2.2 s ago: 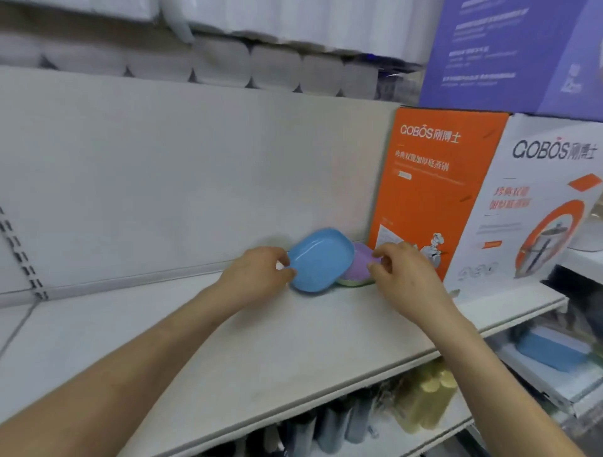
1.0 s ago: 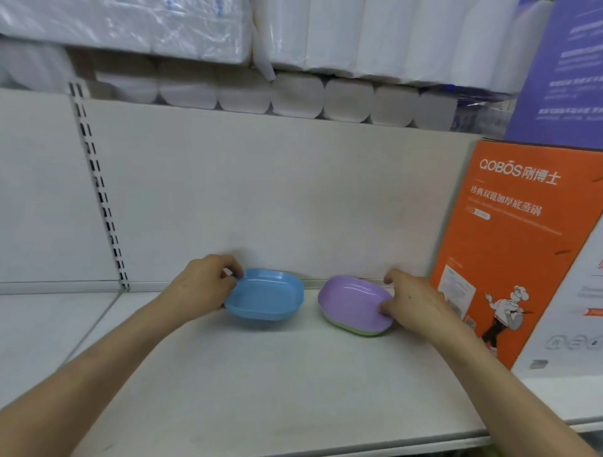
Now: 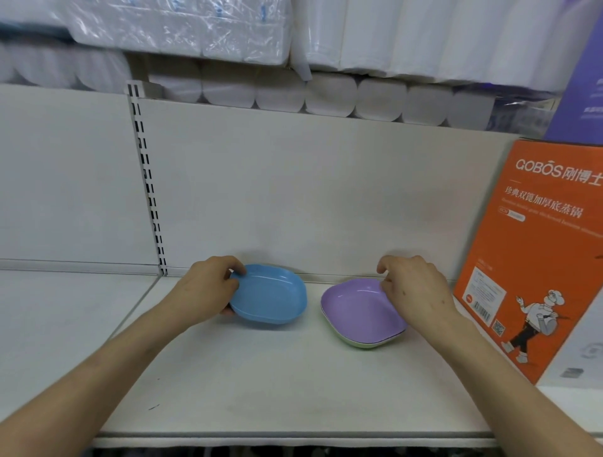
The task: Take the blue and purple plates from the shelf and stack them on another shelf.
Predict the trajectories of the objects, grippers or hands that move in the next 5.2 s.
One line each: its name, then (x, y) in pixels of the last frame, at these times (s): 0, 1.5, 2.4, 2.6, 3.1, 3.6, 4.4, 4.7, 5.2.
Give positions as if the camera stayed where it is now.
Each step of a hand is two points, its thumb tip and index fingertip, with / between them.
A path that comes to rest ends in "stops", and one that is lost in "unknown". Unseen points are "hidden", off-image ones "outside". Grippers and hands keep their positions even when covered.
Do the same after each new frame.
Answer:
small bright blue plate: (268, 294) (190, 314) hidden hidden hidden hidden outside outside outside
small purple plate: (364, 310) (287, 300) hidden hidden hidden hidden outside outside outside
left hand: (226, 277)/(244, 272) (193, 340)/(164, 288) unknown
right hand: (392, 276)/(382, 265) (300, 338)/(293, 268) unknown

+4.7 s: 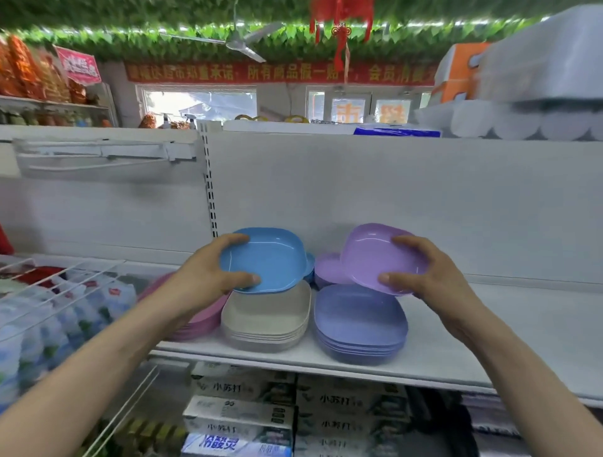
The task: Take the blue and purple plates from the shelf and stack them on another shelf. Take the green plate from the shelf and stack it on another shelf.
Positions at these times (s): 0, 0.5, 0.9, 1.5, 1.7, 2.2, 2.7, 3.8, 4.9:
small bright blue plate: (264, 260) (235, 254) (219, 243) (234, 234) (257, 237) (283, 262) stops
small purple plate: (383, 258) (348, 255) (348, 262) (344, 268) stops
left hand: (258, 276)/(251, 238) (229, 269)/(226, 235) (216, 259)/(213, 225) (230, 250)/(228, 220) (252, 248)/(250, 222) (283, 273)/(282, 256) (299, 259)/(300, 239) outside outside
right hand: (382, 280)/(392, 241) (353, 266)/(355, 240) (350, 279)/(349, 252) (346, 279)/(342, 264) (356, 264)/(352, 243) (377, 258)/(376, 242) (377, 272)/(379, 257) outside outside

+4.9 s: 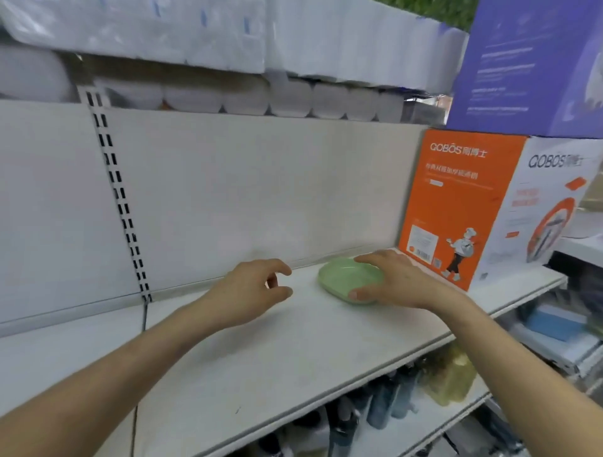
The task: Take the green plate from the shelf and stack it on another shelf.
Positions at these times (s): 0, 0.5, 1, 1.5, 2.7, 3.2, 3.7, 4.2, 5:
small green plate: (352, 280) (350, 278) (335, 281) (205, 307) hidden hidden hidden hidden hidden
left hand: (290, 286)/(292, 272) (292, 285)/(291, 271) (268, 296)/(262, 278) (167, 375)/(147, 330) unknown
right hand: (350, 292)/(355, 257) (353, 291)/(345, 264) (343, 300)/(329, 258) (212, 335)/(201, 273) unknown

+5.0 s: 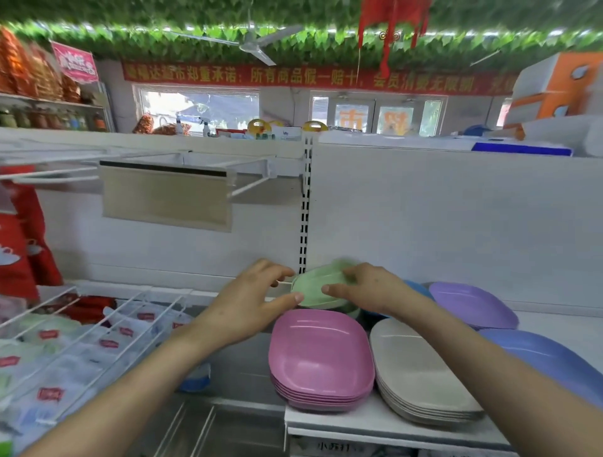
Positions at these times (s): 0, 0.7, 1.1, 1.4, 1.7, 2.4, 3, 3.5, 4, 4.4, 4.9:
left hand: (302, 292)/(297, 269) (312, 289)/(308, 268) (313, 297)/(310, 275) (315, 298)/(311, 268) (322, 348)/(317, 304) (395, 364)/(378, 307) (450, 397)/(415, 323) (562, 391)/(498, 333) (579, 415)/(497, 329) (428, 297)/(385, 260) (428, 312)/(381, 275)
right hand: (324, 287)/(341, 288) (329, 287)/(335, 271) (331, 302)/(337, 283) (335, 301)/(340, 273) (324, 351)/(329, 306) (413, 334)/(405, 299) (428, 350)/(423, 314) (561, 352)/(533, 319) (557, 369)/(536, 323) (484, 299)/(481, 269) (457, 315)/(467, 284)

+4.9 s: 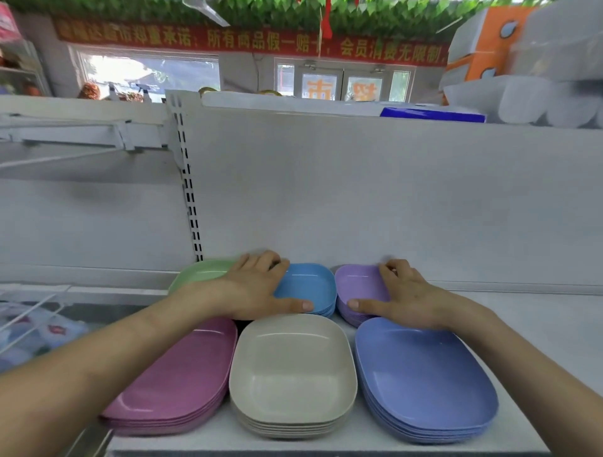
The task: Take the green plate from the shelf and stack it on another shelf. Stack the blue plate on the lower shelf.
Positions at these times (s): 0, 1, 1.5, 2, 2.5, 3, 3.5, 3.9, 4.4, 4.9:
stack of large periwinkle blue plates: (424, 379) (424, 379) (424, 379) (424, 379) (424, 379) (424, 379) (446, 378) (481, 391) outside hidden
left hand: (310, 303)/(287, 260) (94, 371)/(115, 308) outside/(96, 387) outside/(171, 420) outside/(394, 410) outside/(402, 359) (482, 434)/(415, 342) (502, 446)/(468, 359) outside unknown
right hand: (353, 302)/(378, 266) (349, 321)/(350, 270) (291, 441)/(316, 384) outside outside/(511, 401) (481, 442)/(498, 373) (482, 434)/(472, 363) (518, 452)/(512, 365) outside unknown

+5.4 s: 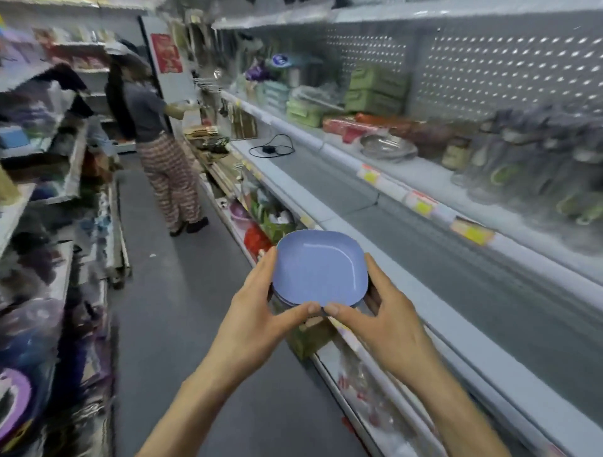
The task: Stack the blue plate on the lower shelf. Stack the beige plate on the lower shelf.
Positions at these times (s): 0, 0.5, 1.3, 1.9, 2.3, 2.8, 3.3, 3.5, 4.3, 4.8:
stack of large periwinkle blue plates: (319, 269) (544, 349) outside outside outside outside outside outside hidden hidden
left hand: (319, 303)/(287, 239) (547, 381)/(515, 311) outside outside outside outside outside (547, 446)/(516, 403) outside unknown
right hand: (328, 305)/(349, 247) (561, 389)/(596, 339) outside outside outside outside outside outside/(568, 433) outside unknown

